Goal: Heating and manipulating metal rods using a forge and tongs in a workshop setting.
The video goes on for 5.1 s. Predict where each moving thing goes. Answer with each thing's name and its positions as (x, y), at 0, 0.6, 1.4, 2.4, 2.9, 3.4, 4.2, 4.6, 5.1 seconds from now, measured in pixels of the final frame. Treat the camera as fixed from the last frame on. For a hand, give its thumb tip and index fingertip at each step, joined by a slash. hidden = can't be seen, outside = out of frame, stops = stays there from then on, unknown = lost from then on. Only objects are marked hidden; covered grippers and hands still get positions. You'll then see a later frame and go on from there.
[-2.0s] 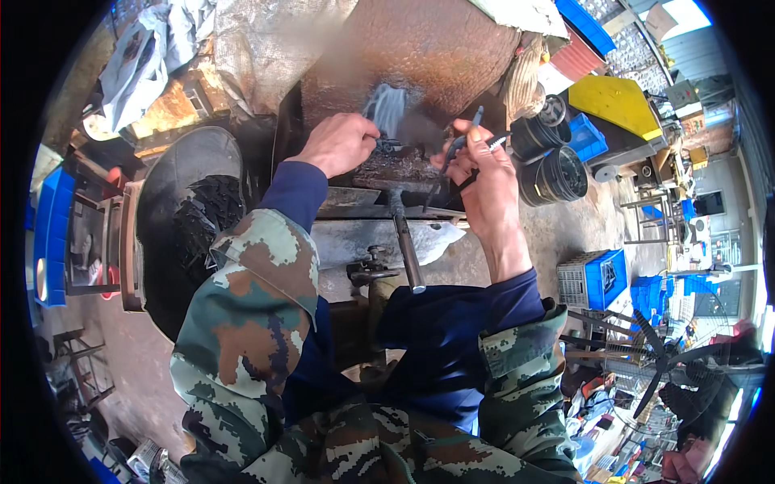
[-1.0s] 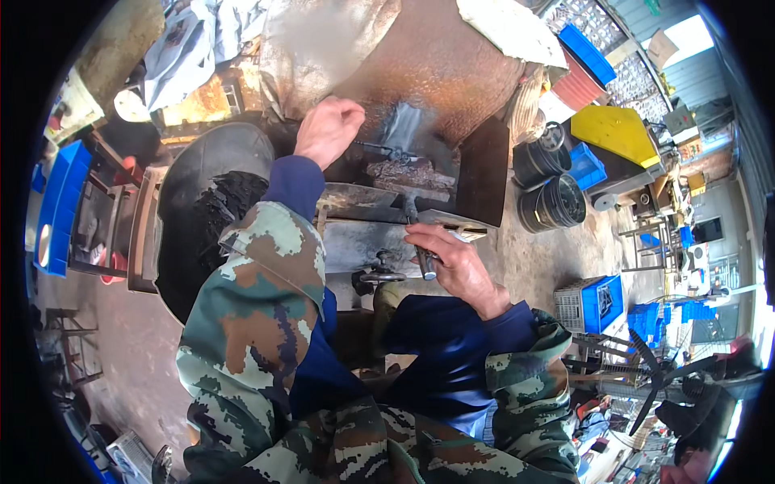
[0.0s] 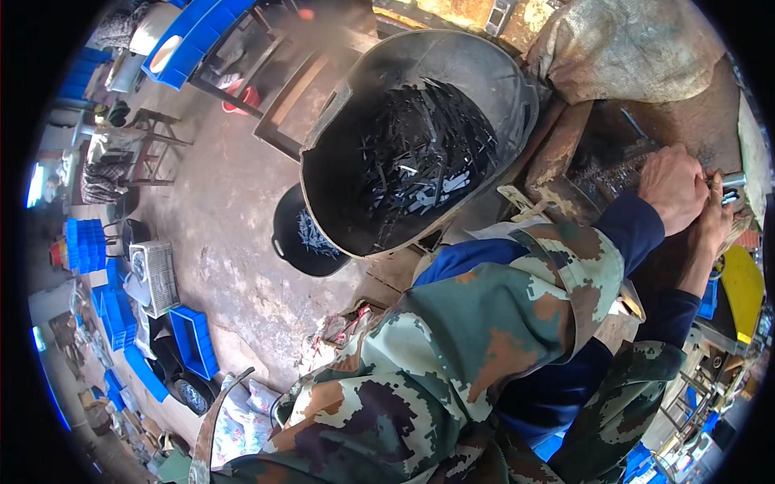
pivoting metal jig with rod handle: (630, 167) (695, 188) (655, 186) (661, 187) (662, 189) (665, 189) (667, 187) (673, 189) (647, 172)
bunch of flat metal blanks: (729, 197) (734, 195) (731, 187) (732, 187) (732, 187) (730, 186) (728, 185) (734, 190) (724, 182)
flat dark metal blank: hidden hidden hidden hidden (379, 145) (405, 117) (450, 111) (564, 64) (718, 220)
left hand: (697, 181)/(692, 183) (692, 173)/(688, 177) (374, 152)/(377, 137) (388, 164)/(368, 152) (375, 172)/(357, 163) (399, 147)/(400, 138) (453, 118)/(456, 121) (555, 83)/(577, 74) (709, 215)/(710, 219)

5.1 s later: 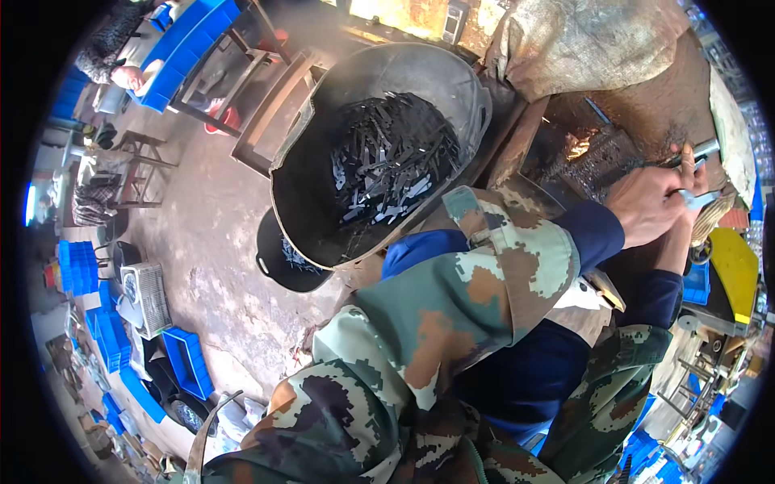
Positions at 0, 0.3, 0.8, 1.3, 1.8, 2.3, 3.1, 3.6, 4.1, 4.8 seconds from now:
pivoting metal jig with rod handle: (618, 163) (631, 169) (622, 169) (626, 181) (630, 182) (628, 191) (623, 173) (618, 250) (605, 251) (605, 251)
bunch of flat metal blanks: (700, 163) (711, 172) (709, 170) hidden hidden hidden (710, 175) (645, 301) (639, 294) (653, 274)
flat dark metal blank: (597, 110) (610, 114) (604, 112) (612, 117) (615, 119) (621, 126) (608, 116) hidden hidden (615, 204)
flat dark metal blank: (693, 200) (690, 198) (696, 193) (693, 198) (694, 185) (682, 159) (686, 180) (662, 162) (614, 177) (632, 170)
left hand: (681, 196)/(684, 200) (678, 199)/(673, 197) (687, 195)/(675, 202) (686, 204)/(678, 205) (688, 196)/(677, 195) (679, 169)/(671, 165) (681, 192)/(669, 197) (657, 176)/(645, 180) (608, 181)/(602, 175) (621, 179)/(615, 179)
right hand: (692, 148)/(684, 146) (697, 152)/(693, 151) (705, 171)/(694, 148) (703, 166)/(699, 158) (703, 179)/(707, 156) (708, 180)/(706, 166) (693, 154)/(691, 154) (614, 285)/(624, 265) (618, 293)/(617, 276) (663, 248)/(657, 237)

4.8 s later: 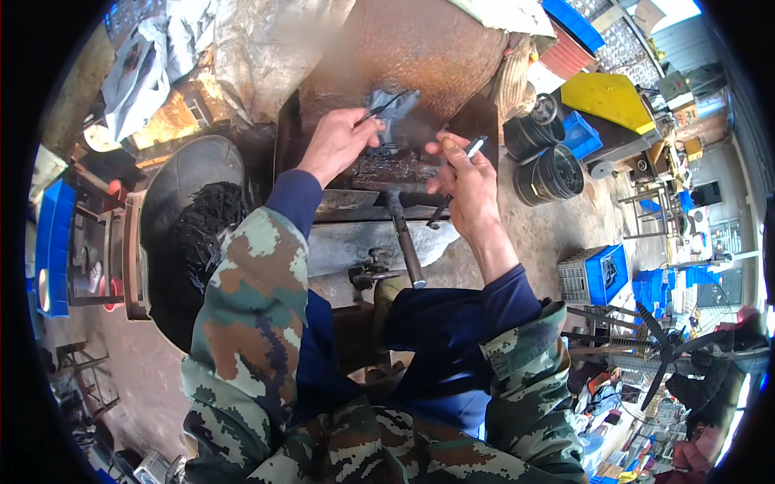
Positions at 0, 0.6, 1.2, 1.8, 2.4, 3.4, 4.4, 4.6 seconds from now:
pivoting metal jig with rod handle: (391, 194) (391, 194) (391, 194) (391, 194) (391, 194) (413, 148) (430, 78) (404, 111)
bunch of flat metal blanks: (461, 169) (468, 165) (472, 181) (471, 190) (466, 200) (481, 133) (468, 44) (469, 44)
flat dark metal blank: (385, 148) (437, 146) (453, 154) (457, 166) hidden hidden hidden hidden
flat dark metal blank: (378, 109) (379, 110) (378, 142) (379, 144) (373, 142) hidden (353, 79) (361, 79)
left hand: (372, 125)/(372, 129) (373, 122)/(378, 131) (357, 147)/(372, 139) (356, 150)/(367, 143) (353, 127)/(343, 129) (390, 90)/(387, 92) (365, 86)/(364, 90) (283, 93)/(291, 96)
right hand: (449, 142)/(440, 138) (457, 139)/(450, 138) (474, 142)/(460, 146) (486, 150)/(470, 149) (446, 177)/(435, 181) (439, 125)/(439, 115) (435, 46)/(434, 51) (438, 46)/(436, 51)

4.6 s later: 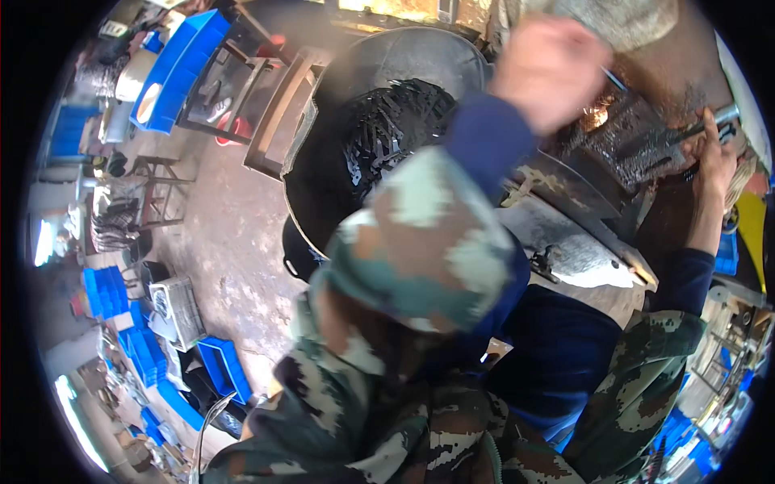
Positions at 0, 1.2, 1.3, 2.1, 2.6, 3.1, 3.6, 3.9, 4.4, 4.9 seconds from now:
bunch of flat metal blanks: (727, 133) (725, 131) (720, 122) (722, 127) (723, 125) (720, 124) (720, 122) (720, 125) (719, 124) (716, 118)
flat dark metal blank: hidden hidden hidden hidden (350, 102) (371, 93) (416, 121) (415, 115) (409, 111) hidden
left hand: (598, 60)/(595, 65) (372, 126)/(347, 116) (358, 128)/(338, 115) (361, 133)/(340, 118) (357, 131)/(338, 112) (377, 105)/(370, 79) (407, 137)/(406, 138) (409, 131)/(402, 133) (414, 117)/(420, 126) (649, 122)/(641, 123)
right hand: (705, 113)/(698, 113) (707, 109)/(700, 111) (698, 100)/(692, 103) (700, 105)/(699, 113) (701, 105)/(696, 110) (699, 104)/(693, 110) (700, 102)/(694, 109) stops

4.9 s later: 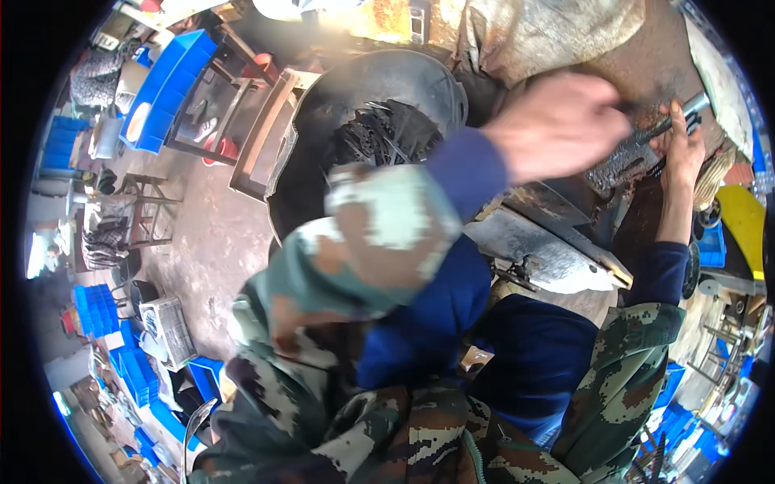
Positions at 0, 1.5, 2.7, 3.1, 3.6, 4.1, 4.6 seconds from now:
pivoting metal jig with rod handle: (636, 145) (606, 149) (639, 199) (591, 231) (598, 231) stops
bunch of flat metal blanks: (693, 122) (706, 138) (690, 237) (595, 287) (661, 244) (661, 225) (671, 230)
flat dark metal blank: hidden (587, 91) (586, 108) (604, 129) (623, 154) (642, 182) (655, 202)
flat dark metal blank: hidden (673, 137) (662, 128) (614, 123) (586, 155) (641, 159) (606, 134)
left hand: (617, 132)/(611, 134) (658, 153)/(651, 159) (652, 145)/(637, 152) (610, 138)/(597, 139) (578, 160)/(575, 157) (643, 182)/(635, 196) (598, 143)/(594, 139)
right hand: (674, 105)/(666, 111) (688, 121)/(686, 115) (654, 223)/(659, 204) (596, 295)/(587, 270) (653, 224)/(644, 214) (661, 200)/(657, 186) (667, 204)/(659, 200)

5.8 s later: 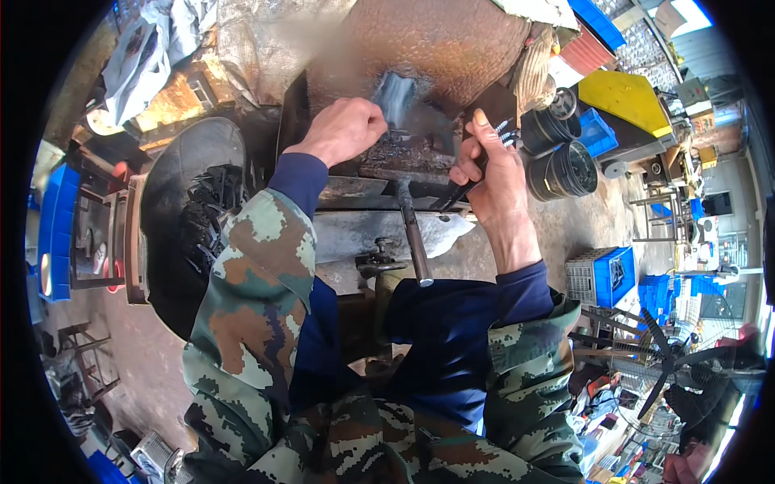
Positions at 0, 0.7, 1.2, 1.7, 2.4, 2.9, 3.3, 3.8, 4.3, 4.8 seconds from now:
pivoting metal jig with rod handle: (402, 184) (405, 184) (426, 146) (446, 69) (446, 58) (414, 93) (417, 94) (415, 92) (427, 95) (409, 91)
bunch of flat metal blanks: (477, 167) (429, 249) (501, 132) (494, 41) (487, 32) (483, 31) (486, 33) (482, 31) (497, 36) (478, 29)
flat dark metal blank: (391, 132) (380, 128) (369, 93) (360, 65) (360, 63) (360, 62) (362, 64) (357, 64) (370, 64) (350, 64)
left hand: (380, 124)/(378, 123) (350, 109)/(343, 113) (399, 76)/(389, 71) (409, 77)/(402, 75) (398, 75)/(391, 73) (184, 141)/(189, 131) (192, 224)/(192, 224) (184, 216)/(185, 222) (202, 199)/(202, 211) (188, 209)/(189, 211)
right hand: (484, 118)/(472, 129) (439, 255)/(412, 232) (457, 124)/(458, 108) (456, 38)/(454, 45) (452, 29)/(450, 37) (447, 30)/(446, 37) (452, 31)/(447, 38) (447, 31)/(444, 35) (462, 34)/(459, 39) (444, 30)/(442, 31)

